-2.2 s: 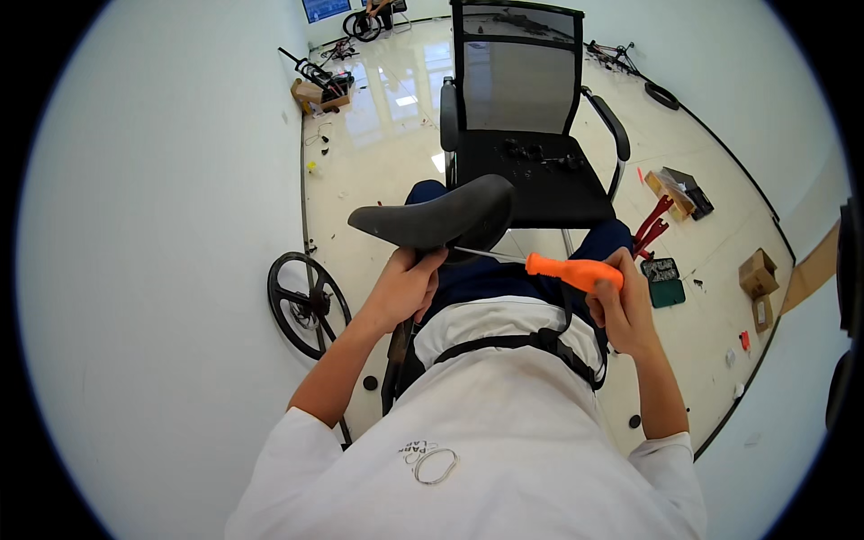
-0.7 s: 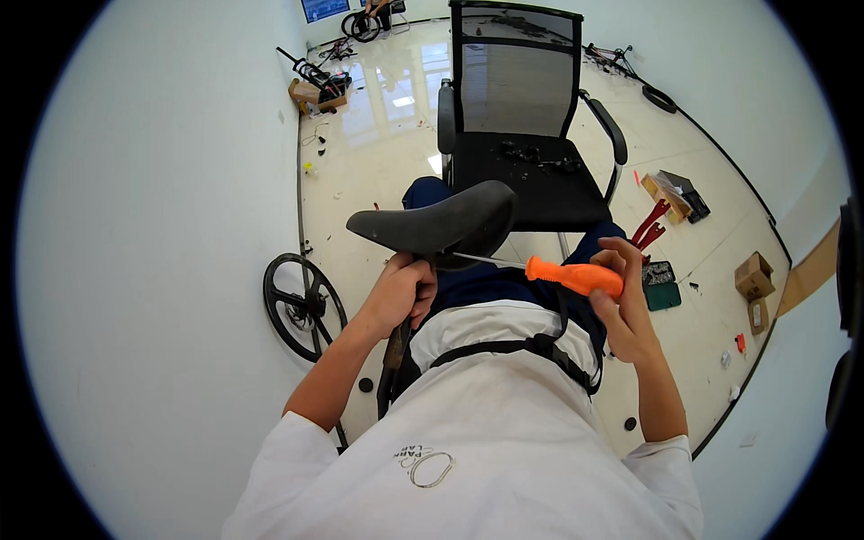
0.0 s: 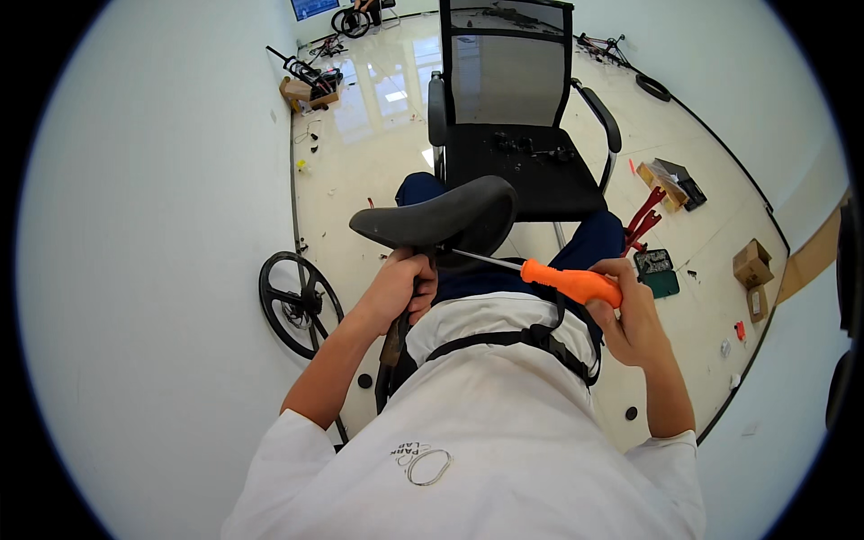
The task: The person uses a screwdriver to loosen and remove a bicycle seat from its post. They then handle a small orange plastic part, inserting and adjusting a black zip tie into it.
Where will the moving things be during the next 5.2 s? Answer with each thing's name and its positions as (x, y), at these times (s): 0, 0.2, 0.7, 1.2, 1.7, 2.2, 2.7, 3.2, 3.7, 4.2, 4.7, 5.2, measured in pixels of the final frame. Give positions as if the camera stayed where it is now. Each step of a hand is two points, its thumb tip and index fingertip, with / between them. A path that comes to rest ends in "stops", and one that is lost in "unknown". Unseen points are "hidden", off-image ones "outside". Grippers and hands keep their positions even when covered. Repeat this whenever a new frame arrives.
black bicycle seat with post: (439, 221) (441, 219) (444, 227) (444, 232) (438, 232) (445, 234) (428, 226) (426, 217) (425, 211) (414, 211) stops
left hand: (430, 272)/(426, 272) (431, 272)/(426, 270) (433, 277)/(428, 275) (433, 280)/(429, 276) (432, 280)/(428, 277) (438, 268)/(433, 266) (433, 252)/(427, 250) (452, 259)/(453, 238) (451, 253)/(449, 231) (435, 248)/(433, 246) stops
right hand: (589, 301)/(599, 272) (597, 286)/(604, 263) (582, 316)/(605, 281) (581, 319)/(598, 277) (587, 311)/(596, 284) (588, 302)/(600, 274) (573, 299)/(577, 299) (584, 284)/(567, 286) (597, 266)/(572, 287) (613, 255)/(578, 277) (605, 258)/(588, 274) (604, 257)/(573, 283)

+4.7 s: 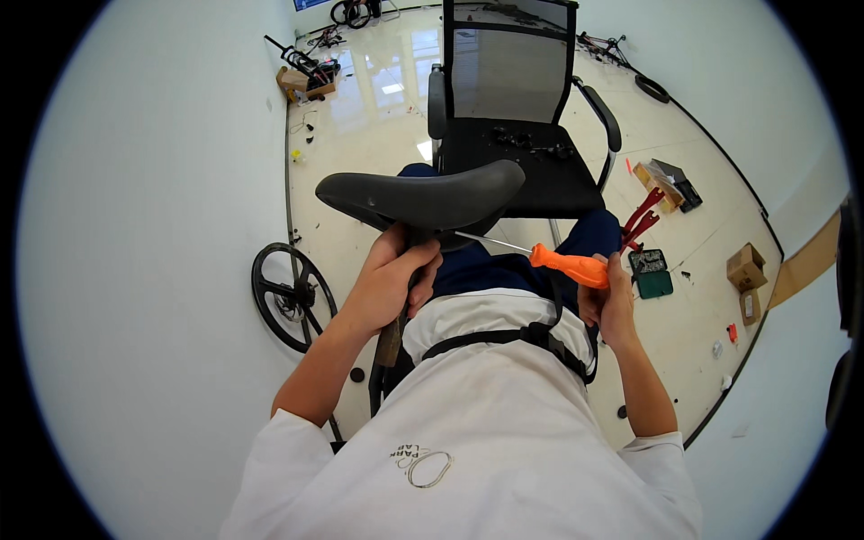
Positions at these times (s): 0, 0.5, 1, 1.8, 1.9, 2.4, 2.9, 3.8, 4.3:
orange-handled screwdriver: (549, 259) (541, 262) (547, 261) (526, 260) (528, 261) (522, 260) (526, 262) (539, 253) (538, 263)
left hand: (436, 243)/(432, 245) (433, 238)/(430, 240) (433, 241)/(431, 240) (425, 239)/(422, 239) (421, 239)/(419, 237) (418, 241)/(415, 245) (414, 239)/(416, 236) (432, 242)/(428, 245) (421, 227)/(427, 250)
right hand: (606, 256)/(588, 272) (604, 255)/(573, 280) (618, 258)/(575, 274) (570, 277)/(562, 268) (577, 269)/(562, 271) (564, 271)/(560, 262) (575, 271)/(560, 273) (591, 259)/(577, 257) (586, 260)/(572, 275)

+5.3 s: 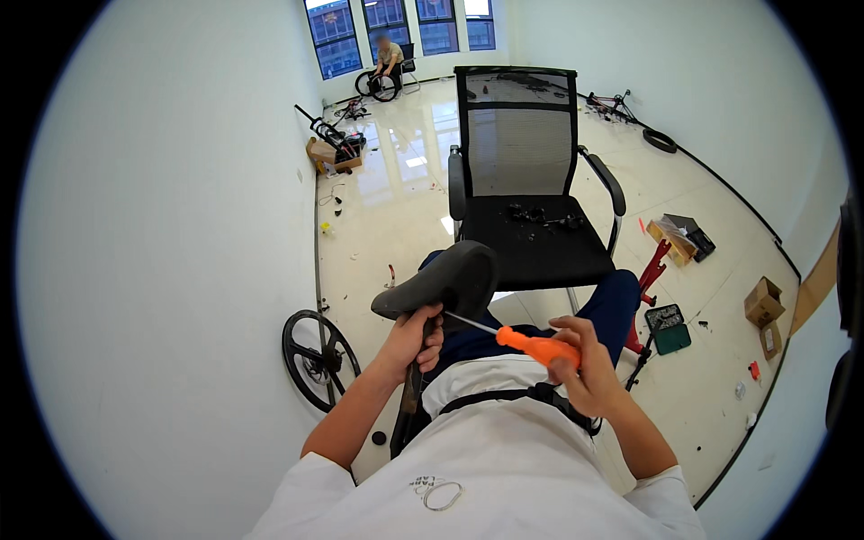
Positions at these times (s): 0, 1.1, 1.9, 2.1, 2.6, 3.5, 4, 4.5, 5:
black bicycle seat with post: (437, 288) (439, 301) (425, 279) (421, 278) (422, 275) (423, 275) (423, 279) stops
orange-handled screwdriver: (521, 343) (516, 339) (542, 316) (537, 318) (536, 316) (526, 326) (530, 324) (526, 320) (521, 326)
left hand: (438, 304)/(436, 325) (433, 320)/(431, 343) (424, 299)/(437, 314) (416, 292)/(442, 307) (411, 286)/(441, 305) (406, 287)/(437, 308) (413, 291)/(438, 312) stops
right hand: (553, 356)/(554, 327) (548, 366)/(542, 333) (598, 315)/(581, 318) (587, 319)/(576, 323) (580, 317)/(572, 319) (575, 329)/(565, 331) (572, 337)/(571, 324) (568, 329)/(564, 329) (561, 333)/(560, 331)

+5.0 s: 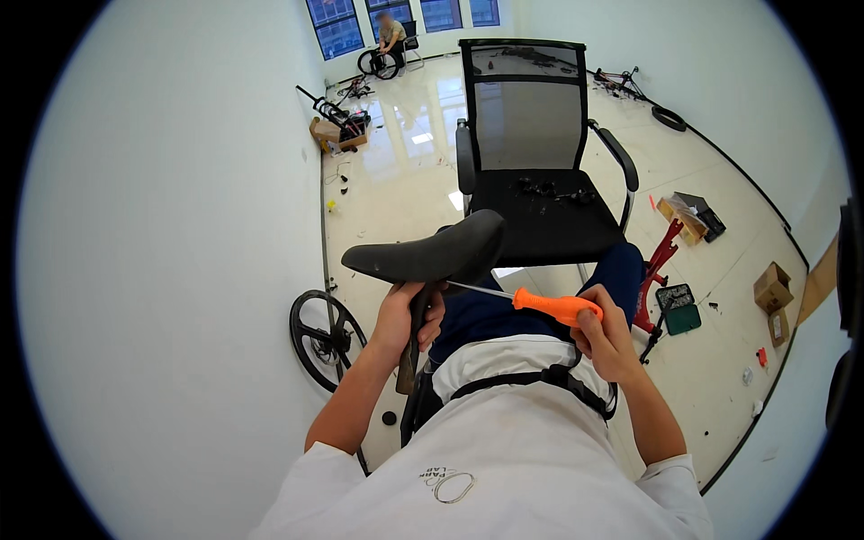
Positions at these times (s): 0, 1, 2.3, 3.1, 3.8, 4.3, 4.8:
black bicycle seat with post: (429, 258) (437, 262) (459, 263) (420, 251) (482, 224) (497, 222) (494, 215)
orange-handled screwdriver: (536, 302) (545, 307) (558, 321) (604, 304) (605, 264) (577, 222) (580, 225)
left hand: (419, 270)/(445, 291) (435, 271)/(452, 294) (446, 272)/(471, 296) (400, 258)/(434, 269) (498, 233)/(498, 244) (498, 224)/(505, 235) (494, 219)/(505, 225)
right hand: (577, 311)/(576, 309) (583, 295)/(569, 316) (575, 338)/(573, 308) (615, 311)/(605, 306) (601, 276)/(601, 277) (576, 244)/(579, 234) (543, 224)/(544, 224)

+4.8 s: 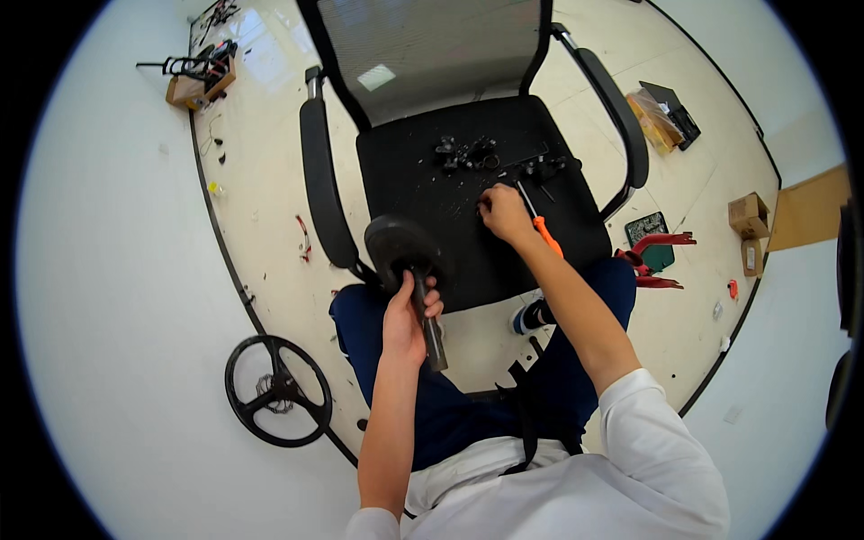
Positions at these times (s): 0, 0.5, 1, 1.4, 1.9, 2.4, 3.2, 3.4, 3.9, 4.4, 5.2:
black bicycle seat with post: (405, 259) (439, 234) (459, 239) (475, 237) (480, 232) (484, 230) (477, 219) (483, 212) (482, 217) (484, 229) (484, 219)
left hand: (406, 270)/(426, 271) (436, 257)/(453, 254) (456, 257)/(467, 247) (475, 252)/(490, 247) (482, 247)/(495, 241) (487, 246)/(499, 244) (480, 245)/(483, 232) (488, 237)/(487, 225) (484, 238)/(489, 233) (477, 247)/(486, 240) (478, 245)/(481, 236)
right hand: (483, 204)/(484, 201) (459, 253)/(456, 247) (472, 250)/(471, 245) (484, 250)/(487, 243) (492, 240)/(501, 235) (499, 235)/(504, 228) (498, 219)/(507, 204) (501, 215)/(511, 199) (506, 215)/(516, 203) (508, 231)/(516, 222) (486, 227)/(492, 221)

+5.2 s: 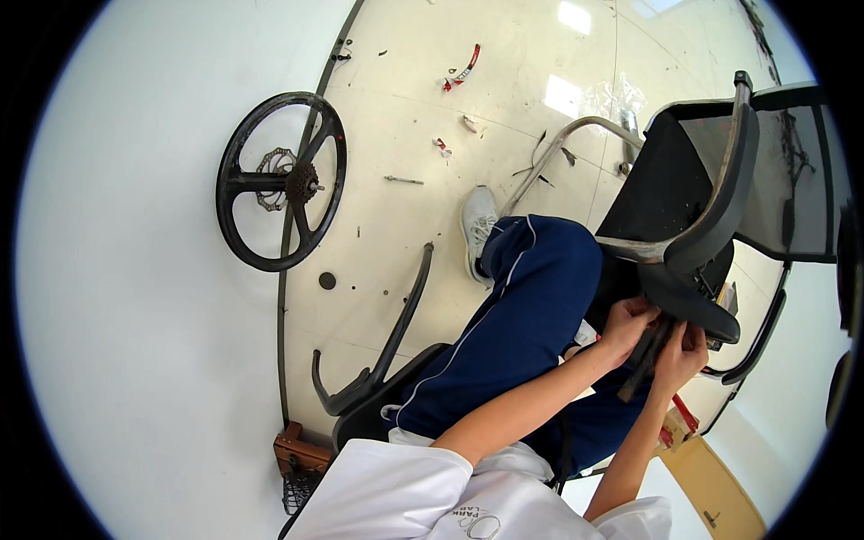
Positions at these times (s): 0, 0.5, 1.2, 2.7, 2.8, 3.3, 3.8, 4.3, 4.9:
black bicycle seat with post: (682, 304) (664, 313) (674, 262) (683, 264) (684, 266) (692, 276) stops
orange-handled screwdriver: hidden hidden (683, 331) (735, 405) (735, 409) (731, 379) (731, 380) (745, 381) (749, 371)
left hand: (657, 308)/(663, 305) (648, 310)/(654, 327) (661, 277)/(645, 250) (669, 282)/(664, 292) (668, 284)/(665, 293) (672, 293)/(669, 301) stops
right hand: (685, 316)/(685, 313) (661, 336)/(658, 333) (669, 324)/(679, 321) (728, 416)/(740, 412) (727, 420)/(741, 415) (723, 389)/(737, 381) (725, 390)/(737, 383) (740, 374)/(749, 378) (743, 370)/(757, 364)

